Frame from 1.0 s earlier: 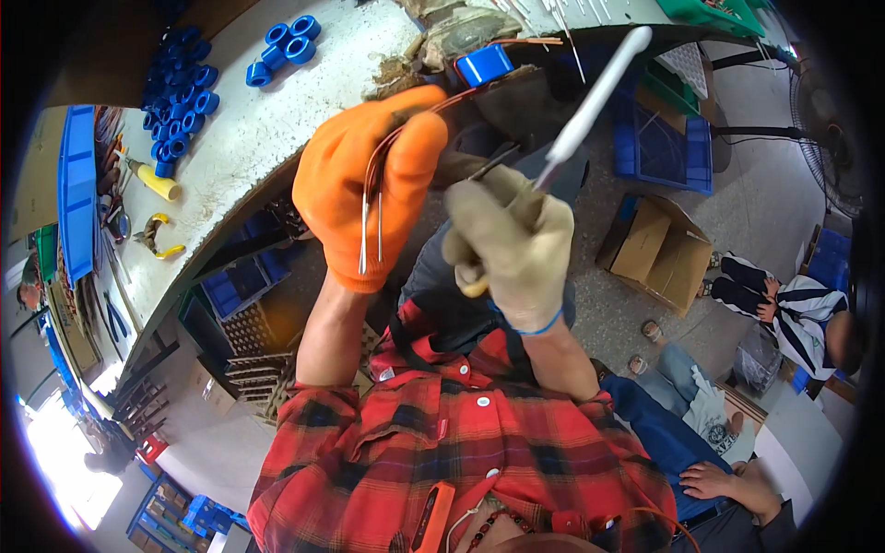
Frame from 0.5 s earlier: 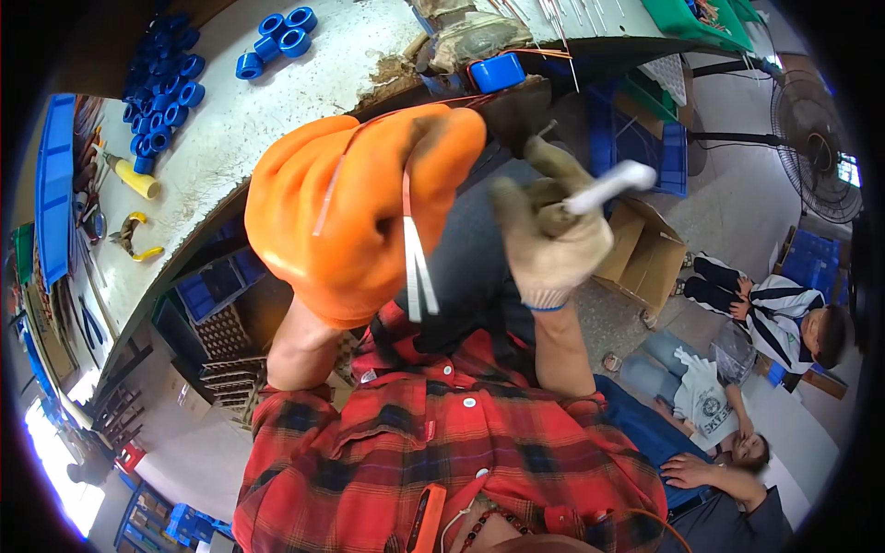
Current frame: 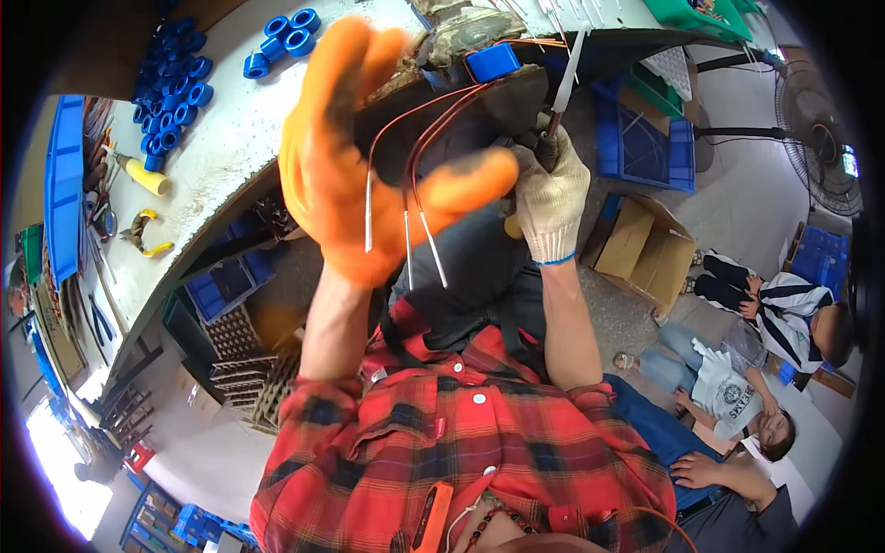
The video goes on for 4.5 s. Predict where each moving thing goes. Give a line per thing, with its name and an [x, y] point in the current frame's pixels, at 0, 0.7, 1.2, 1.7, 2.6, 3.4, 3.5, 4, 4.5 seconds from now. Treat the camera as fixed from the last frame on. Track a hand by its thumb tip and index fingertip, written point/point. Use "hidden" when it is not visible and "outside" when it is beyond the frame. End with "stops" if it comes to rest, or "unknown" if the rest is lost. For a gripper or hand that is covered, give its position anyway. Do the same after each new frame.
metal hook tool with white shaft: [557, 111] [567, 193] [529, 171] [571, 195] [565, 221] [515, 196] [486, 234] [642, 91] [513, 139]
bunch of copper wires: [415, 144] [405, 35] [439, 53] [423, 61] [501, 111] [491, 100] [491, 100] [488, 73] [484, 43]
left hand: [476, 115]/[394, 41] outside outside [397, 43]/[396, 35] outside [429, 102]/[463, 15] [432, 107]/[457, 21] [529, 11]/outside outside
right hand: [508, 142]/[520, 110] [561, 232]/[565, 223] [530, 242]/[538, 231] [573, 240]/[568, 245] [568, 270]/[571, 265] [529, 145]/[534, 117] [512, 138]/[508, 106] [598, 143]/[573, 127] [521, 188]/[523, 201]

